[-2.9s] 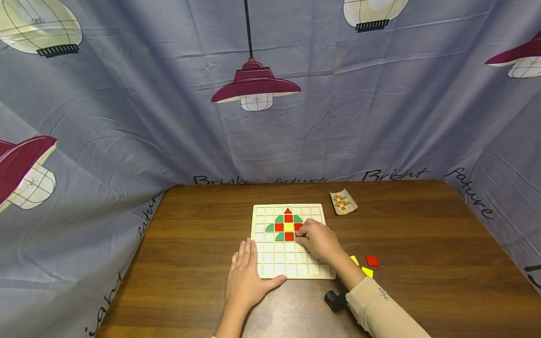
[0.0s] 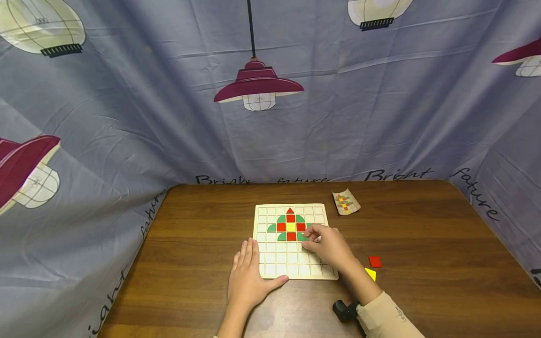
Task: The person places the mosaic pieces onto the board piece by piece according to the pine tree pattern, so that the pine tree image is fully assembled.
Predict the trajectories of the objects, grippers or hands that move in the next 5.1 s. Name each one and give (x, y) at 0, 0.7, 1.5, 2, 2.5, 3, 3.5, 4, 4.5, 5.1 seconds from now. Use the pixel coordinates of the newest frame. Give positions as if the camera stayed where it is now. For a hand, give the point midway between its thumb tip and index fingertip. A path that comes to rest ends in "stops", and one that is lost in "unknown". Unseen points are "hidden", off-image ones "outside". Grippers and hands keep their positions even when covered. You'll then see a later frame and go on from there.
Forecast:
green quarter-circle tile: (308, 238) (274, 245) stops
red square tile: (375, 262) (375, 262) (375, 262) (375, 262) (375, 262) (375, 262) (375, 262) (369, 254) (325, 241) (284, 245)
right hand: (309, 243) (278, 248) (276, 249) (281, 252) (317, 248) (366, 251) (381, 260) (374, 255) (331, 243) (290, 247)

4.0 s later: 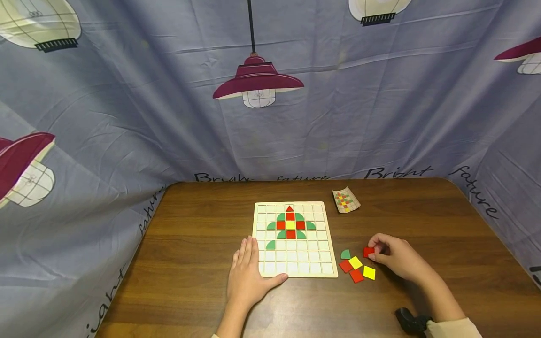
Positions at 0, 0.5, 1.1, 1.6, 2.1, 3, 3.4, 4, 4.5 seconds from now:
red square tile: (369, 253) (325, 239) (284, 243) stops
right hand: (374, 253) (331, 241) (289, 245) (286, 246) (287, 249) (319, 246) (355, 247) (358, 257) (363, 260)

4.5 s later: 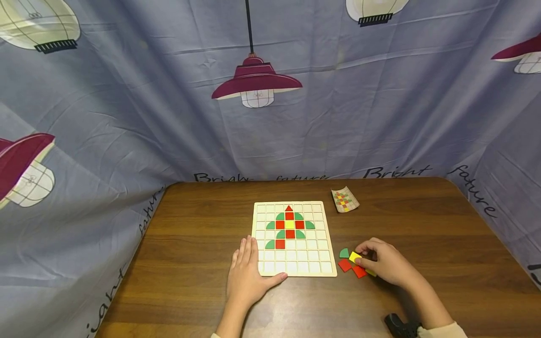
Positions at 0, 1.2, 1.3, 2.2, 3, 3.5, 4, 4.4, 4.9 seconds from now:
yellow square tile: (355, 257) (295, 242) (294, 242) stops
red square tile: (359, 271) (359, 271) (359, 271) (359, 271) (359, 271) (359, 271) (359, 267) (351, 253) (315, 242)
right hand: (361, 259) (301, 244) (299, 244) (295, 247) (318, 240) (356, 253) (365, 269) (359, 254) (322, 244)

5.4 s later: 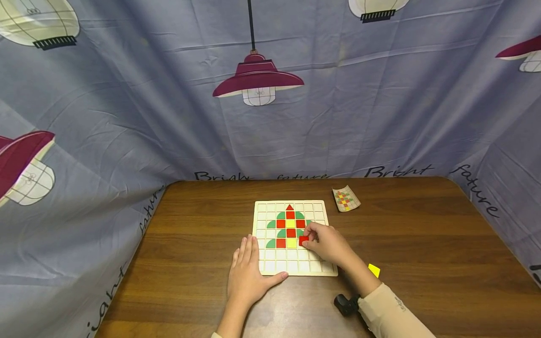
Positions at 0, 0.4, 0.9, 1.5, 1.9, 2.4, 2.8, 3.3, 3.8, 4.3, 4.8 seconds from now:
green quarter-circle tile: (344, 252) (344, 252) (344, 252) (344, 252) (344, 252) (344, 252) (344, 245) (325, 237) (311, 237) (311, 239) (313, 243)
right hand: (308, 242) (307, 244) (307, 247) (322, 240) (350, 238) (349, 253) (348, 247) (327, 240) (313, 241) stops

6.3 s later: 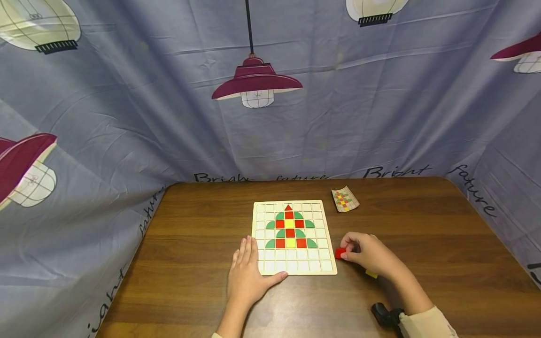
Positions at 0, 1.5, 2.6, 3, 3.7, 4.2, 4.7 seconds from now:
red square tile: (340, 253) (291, 254) stops
yellow square tile: (372, 273) (372, 273) (372, 271) (372, 270) (344, 260) (296, 263) (291, 264)
right hand: (348, 254) (296, 256) (357, 260) (376, 276) (349, 261) (302, 264) (297, 265)

